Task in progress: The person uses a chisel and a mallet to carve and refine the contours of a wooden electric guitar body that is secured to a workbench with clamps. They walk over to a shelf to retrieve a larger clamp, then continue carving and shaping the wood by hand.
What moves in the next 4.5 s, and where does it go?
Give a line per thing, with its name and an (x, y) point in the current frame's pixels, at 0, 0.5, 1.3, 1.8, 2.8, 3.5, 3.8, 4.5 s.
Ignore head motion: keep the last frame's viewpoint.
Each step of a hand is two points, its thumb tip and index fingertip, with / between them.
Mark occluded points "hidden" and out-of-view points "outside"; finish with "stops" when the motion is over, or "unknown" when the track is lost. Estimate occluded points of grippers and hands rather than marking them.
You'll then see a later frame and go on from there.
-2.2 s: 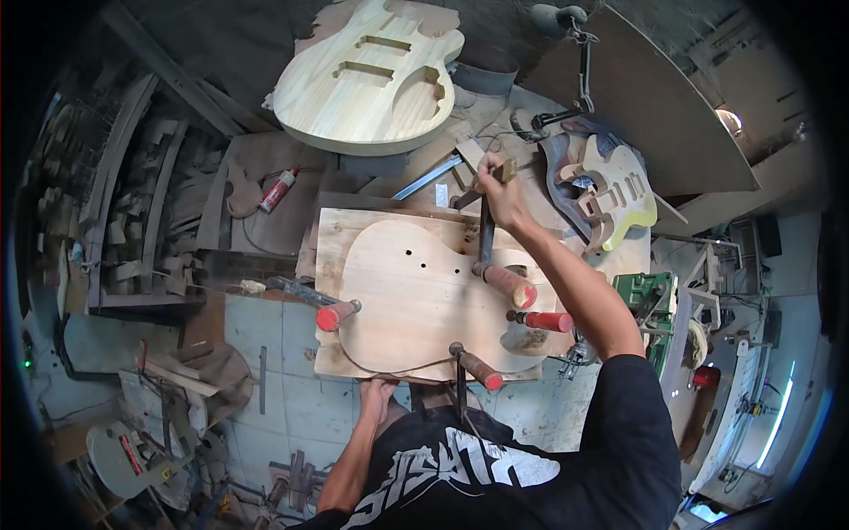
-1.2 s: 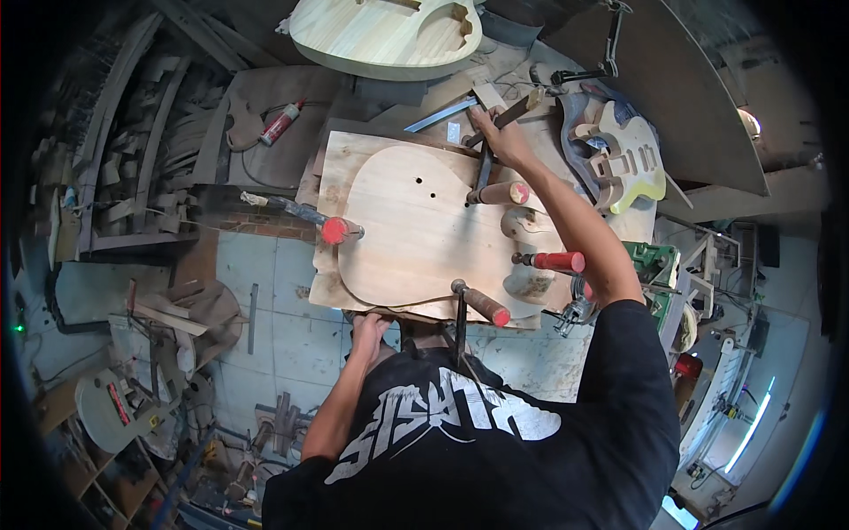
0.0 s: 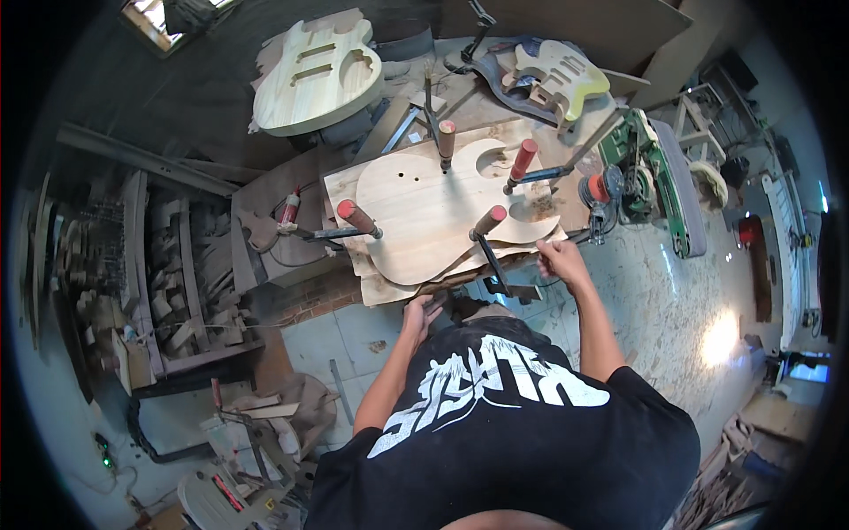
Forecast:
metal bar clamp with worn wooden handle: (435, 126) (435, 126) (432, 118) (441, 111) (448, 108) (428, 113) (428, 110) (430, 117)
left hand: (428, 296)/(434, 292) (427, 297)/(431, 294) (452, 131)/(432, 132) (449, 149)/(434, 142) (462, 138)/(448, 144) (449, 120)/(436, 136) (459, 140)/(444, 142) (443, 126)/(435, 137)
right hand: (536, 246)/(537, 254) (496, 283)/(491, 272) (496, 296)/(486, 278) (498, 286)/(498, 292) (454, 72)/(472, 61) (405, 81)/(413, 69) stops

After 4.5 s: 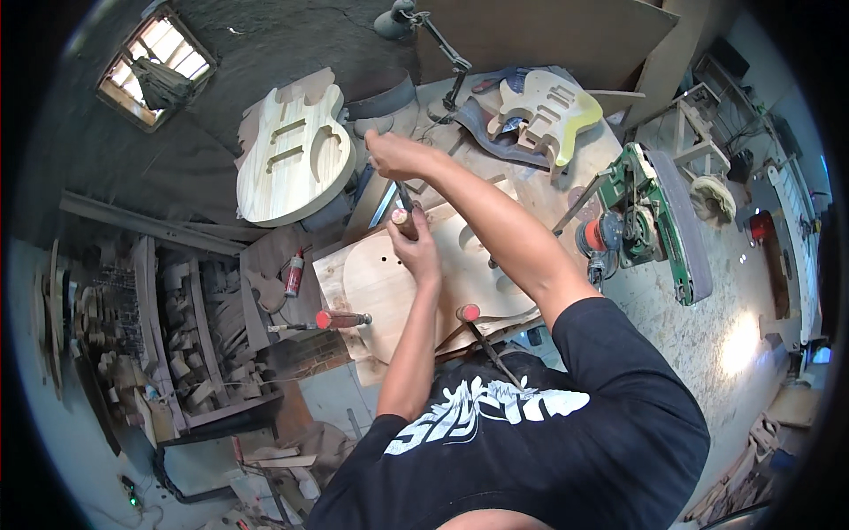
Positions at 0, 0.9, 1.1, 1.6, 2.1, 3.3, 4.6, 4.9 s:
left hand: (418, 206)/(412, 216) (426, 220)/(413, 222) (417, 201)/(416, 214) (418, 200)/(415, 213) (418, 244)/(414, 218) (412, 248)/(405, 228) (426, 206)/(419, 219) (438, 218)/(422, 226)

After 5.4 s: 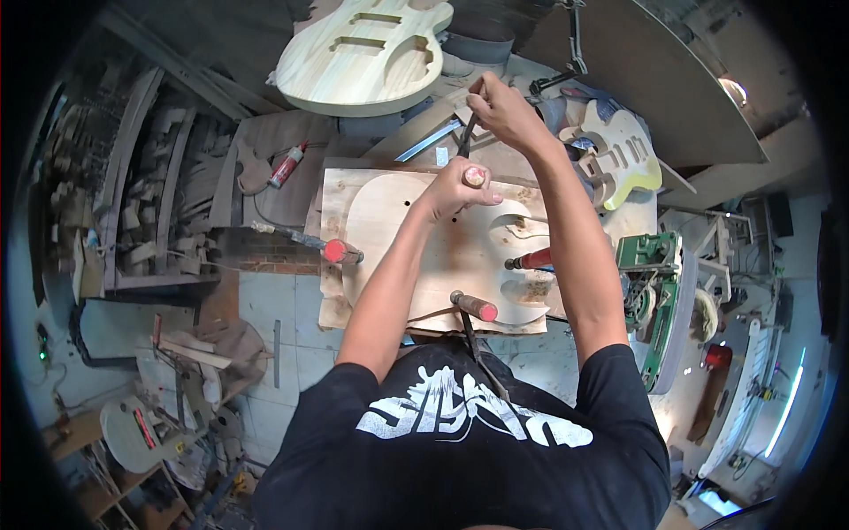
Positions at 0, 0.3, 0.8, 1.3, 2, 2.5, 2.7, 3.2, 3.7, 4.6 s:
metal bar clamp with worn wooden handle: (466, 146) (464, 153) (462, 160) (465, 164) (465, 165) (466, 163) (462, 158) (472, 168) (478, 167) (479, 165)
left hand: (498, 186)/(475, 190) (492, 191)/(477, 192) (494, 220)/(483, 193) (475, 225)/(470, 201) (471, 220)/(462, 199) (464, 218)/(452, 188) (463, 216)/(449, 185) (461, 218)/(461, 203) stops
right hand: (469, 97)/(476, 95) (476, 101)/(489, 91) (466, 209)/(473, 195) (456, 213)/(463, 210) (454, 185)/(460, 197) (456, 171)/(459, 189) (462, 159)/(469, 177) (486, 207)/(497, 207) (492, 208)/(498, 199) (485, 196)/(511, 198)

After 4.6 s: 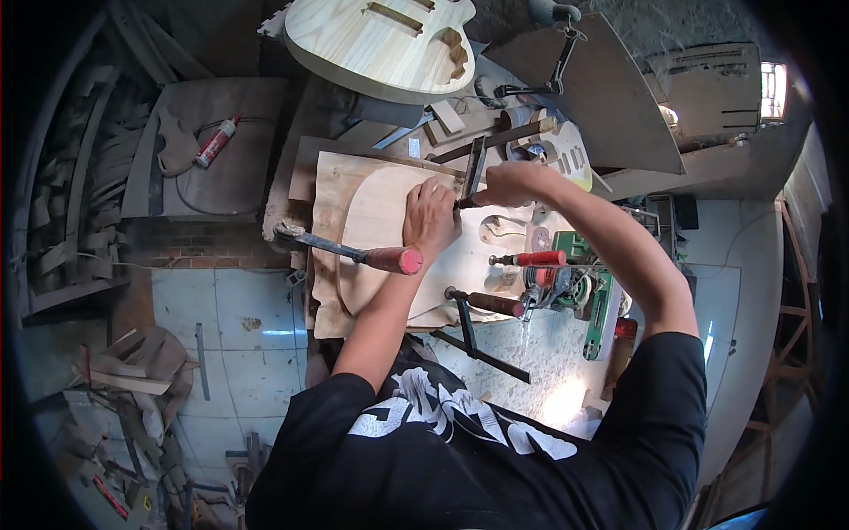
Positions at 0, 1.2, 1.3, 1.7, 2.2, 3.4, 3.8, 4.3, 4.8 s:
left hand: (454, 212)/(452, 198) (459, 211)/(454, 200) (459, 211)/(454, 200) (465, 193)/(455, 181) (477, 184)/(454, 188) (473, 183)/(452, 185) (470, 181)/(450, 182) (468, 182)/(449, 183) (458, 179)/(440, 184)
right hand: (483, 198)/(504, 202) (482, 202)/(512, 204) (485, 196)/(519, 206) (496, 205)/(508, 196) (500, 187)/(518, 198) (511, 208)/(511, 189) (497, 201)/(504, 190) (498, 204)/(504, 190) (489, 198)/(493, 186)

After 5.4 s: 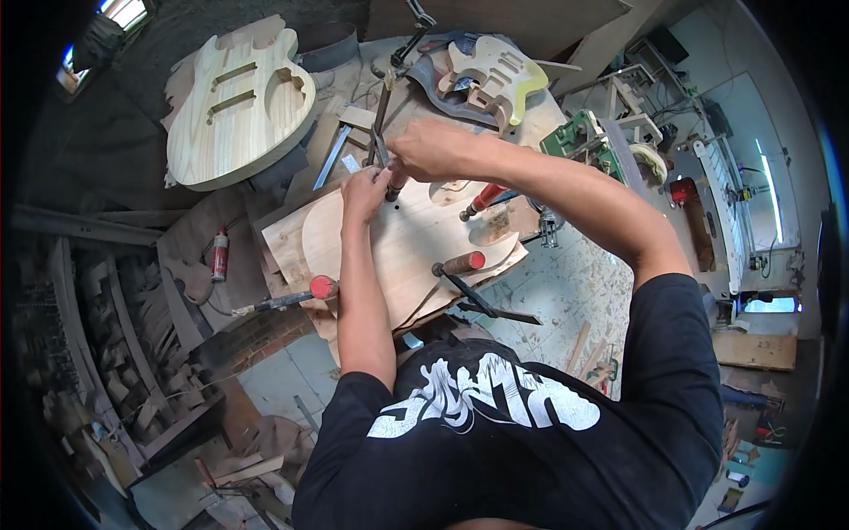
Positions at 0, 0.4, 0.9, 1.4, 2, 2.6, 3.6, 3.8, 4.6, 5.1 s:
metal bar clamp with worn wooden handle: (379, 143) (379, 145) (383, 148) (381, 148) (382, 154) (380, 153) (387, 155) (383, 153) (389, 170) (383, 178)
left hand: (388, 169)/(382, 178) (390, 168)/(383, 179) (391, 173)/(386, 177) (395, 170)/(387, 180) (399, 169)/(389, 182) (401, 168)/(386, 180) (400, 177)/(392, 186) (400, 177)/(391, 186) (386, 142)/(363, 123) (391, 145)/(380, 123)
right hand: (406, 177)/(408, 166) (415, 170)/(415, 162) (424, 176)/(413, 163) (419, 177)/(409, 169) (407, 179)/(404, 175) (411, 166)/(415, 162) (395, 112)/(402, 112) (394, 112)/(400, 112) (382, 118)/(388, 118) (377, 151)/(368, 136)

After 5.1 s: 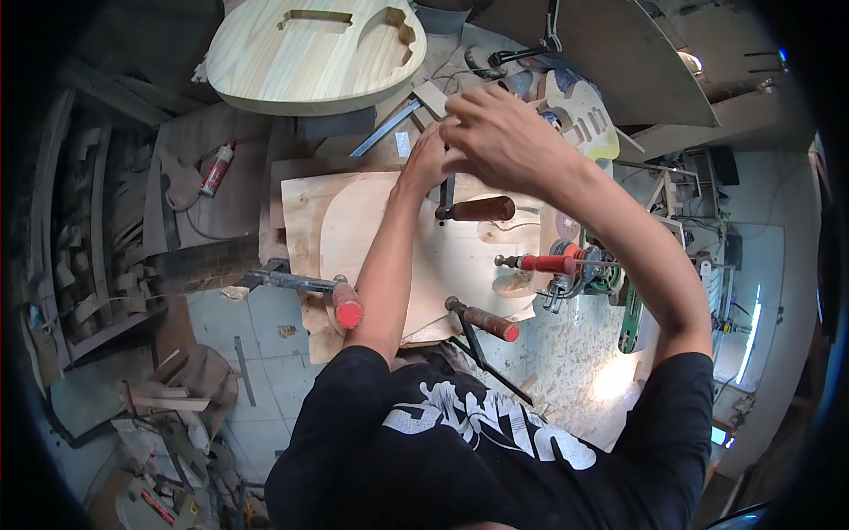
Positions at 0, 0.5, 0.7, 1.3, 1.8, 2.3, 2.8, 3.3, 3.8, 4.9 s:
left hand: (466, 151)/(467, 122) (474, 143)/(466, 123) (472, 143)/(467, 123) (472, 145)/(467, 122) (473, 147)/(467, 123) (475, 148)/(469, 120) (476, 147)/(470, 120) (475, 148)/(469, 120) (477, 149)/(471, 121) (483, 150)/(474, 119)
right hand: (469, 164)/(469, 143) (482, 210)/(501, 209) (481, 216)/(486, 202) (499, 221)/(485, 203) (482, 217)/(507, 213) (479, 213)/(505, 212) (476, 211)/(508, 207) (487, 213)/(503, 206) (492, 210)/(500, 203) (505, 213)/(489, 196)

